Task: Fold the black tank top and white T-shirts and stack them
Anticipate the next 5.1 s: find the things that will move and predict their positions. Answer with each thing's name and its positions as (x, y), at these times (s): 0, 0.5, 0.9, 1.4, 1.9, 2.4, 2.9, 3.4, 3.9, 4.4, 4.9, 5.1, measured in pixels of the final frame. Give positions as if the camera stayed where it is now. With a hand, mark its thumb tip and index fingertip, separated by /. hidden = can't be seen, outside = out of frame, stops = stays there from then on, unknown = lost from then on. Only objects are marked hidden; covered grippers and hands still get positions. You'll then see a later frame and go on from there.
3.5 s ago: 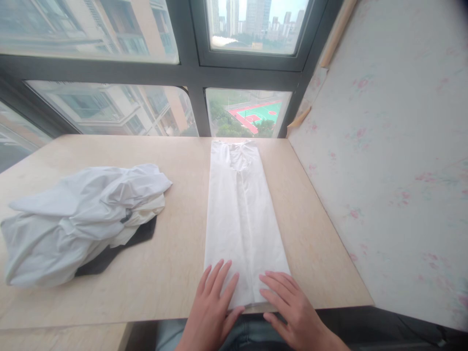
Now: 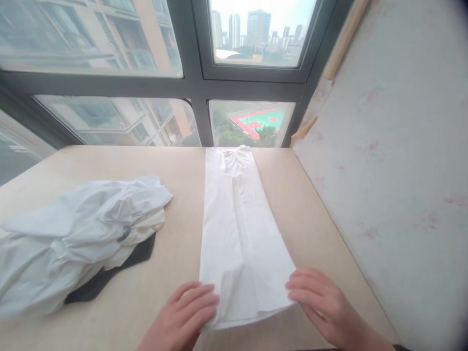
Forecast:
plain white T-shirt: (241, 234) (245, 237) (244, 251) (246, 262) (247, 261) (240, 219) (237, 214) (238, 216) (245, 249) (243, 231) (241, 225) (240, 227)
left hand: (197, 314)/(214, 313) outside/(253, 325) outside/(238, 346) outside (202, 333)/(210, 325) (211, 208)/(211, 209) (230, 277)/(228, 261) (200, 268)/(216, 258) (199, 311)/(205, 304) (209, 203)/(208, 196) (203, 203)/(203, 197) (203, 204)/(203, 196)
right hand: (307, 297)/(289, 300) outside/(262, 317) outside/(275, 338) (315, 348)/(295, 344) (319, 318)/(309, 317) (266, 201)/(263, 195) (278, 261)/(268, 249) (285, 249)/(270, 247) (314, 281)/(304, 271) (266, 194)/(263, 190) (261, 189)/(260, 184) (260, 191)/(257, 185)

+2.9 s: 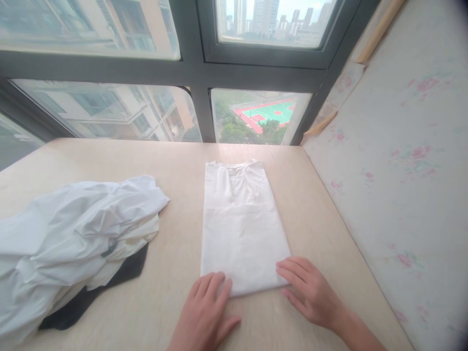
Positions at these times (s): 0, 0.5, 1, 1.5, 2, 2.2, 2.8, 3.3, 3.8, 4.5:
plain white T-shirt: (241, 228) (243, 232) (253, 286) (248, 248) (246, 240) (244, 241) (243, 239) (245, 247) (244, 250) (260, 229)
left hand: (232, 302)/(230, 282) (197, 291)/(216, 278) outside (209, 211)/(208, 202) (202, 210)/(203, 202) (202, 210)/(202, 201) (243, 233)/(239, 214) (241, 240)/(235, 217) (234, 236)/(227, 217) (201, 245)/(203, 240)
right hand: (289, 283)/(276, 269) (297, 270)/(278, 266) (338, 322)/(325, 308) (274, 202)/(271, 195) (268, 195)/(267, 188) (266, 196)/(264, 188) (246, 226)/(244, 210) (251, 231)/(251, 212) (252, 226)/(253, 209) (249, 248)/(249, 228)

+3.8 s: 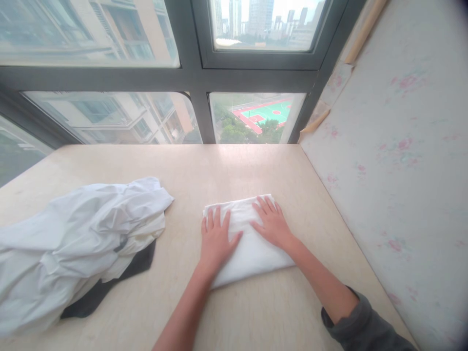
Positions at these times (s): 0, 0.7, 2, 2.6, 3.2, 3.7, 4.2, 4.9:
plain white T-shirt: (246, 242) (260, 223) (290, 167) stops
white sleeveless shirt with black lettering: (97, 215) (97, 215) (97, 215) (97, 215) (179, 220) (262, 257) (260, 259) (261, 274)
left hand: (236, 230)/(229, 213) (206, 239)/(207, 235) (206, 239)/(208, 237) (128, 228)/(105, 217) (216, 253)/(224, 245) (224, 257)/(223, 244) (214, 233)/(214, 231) (178, 248)/(173, 245)
right hand: (253, 220)/(254, 205) (250, 241)/(250, 223) (274, 214)/(272, 203) (276, 231)/(273, 219) (275, 231)/(272, 219) (295, 218)/(288, 215) (243, 203)/(244, 193) (310, 193)/(299, 187)

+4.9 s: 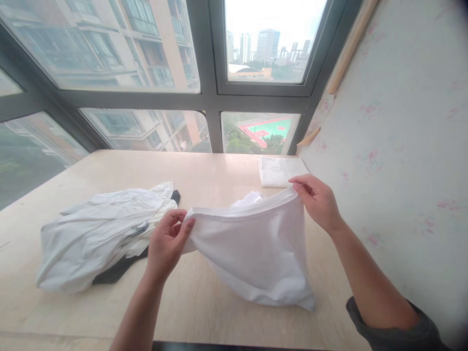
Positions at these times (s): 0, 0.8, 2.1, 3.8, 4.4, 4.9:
white sleeveless shirt with black lettering: (256, 249) (253, 235) (257, 244) (229, 232) (233, 217) (235, 209)
left hand: (196, 220)/(191, 220) (275, 274)/(278, 257) (245, 276)/(249, 269) (111, 163)/(117, 164) unknown
right hand: (294, 186)/(287, 183) (279, 260)/(273, 246) (248, 303)/(251, 304) (349, 136)/(337, 145) unknown

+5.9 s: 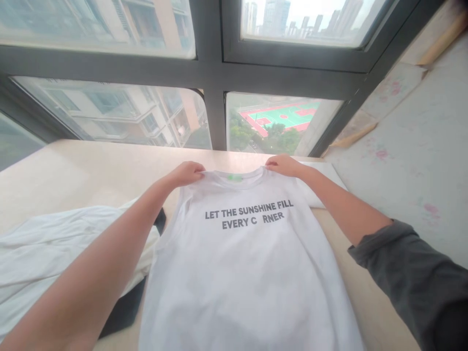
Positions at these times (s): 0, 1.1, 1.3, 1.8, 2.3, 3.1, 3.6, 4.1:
white sleeveless shirt with black lettering: (247, 261) (256, 349) outside hidden hidden hidden outside (241, 247)
left hand: (205, 178)/(206, 179) (165, 176)/(167, 170) (104, 205)/(116, 183) unknown
right hand: (267, 168)/(266, 170) (314, 197)/(328, 193) (417, 267)/(441, 245) unknown

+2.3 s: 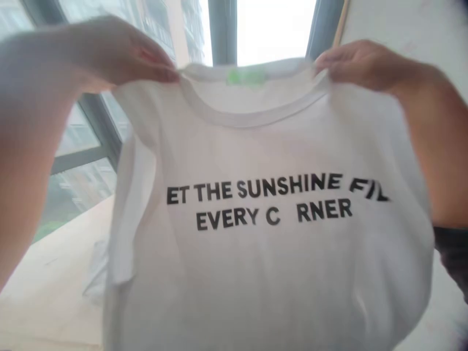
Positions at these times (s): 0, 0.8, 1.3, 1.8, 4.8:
white sleeveless shirt with black lettering: (260, 253) (247, 258) (250, 241) (243, 240) (250, 261)
left hand: (165, 68)/(159, 73) (201, 167)/(197, 168) (206, 150)/(201, 150) (222, 189)/(220, 185) (173, 339)/(172, 329)
right hand: (313, 75)/(307, 92) (281, 160)/(286, 162) (273, 146)/(276, 149) (254, 180)/(255, 178) (346, 309)/(342, 302)

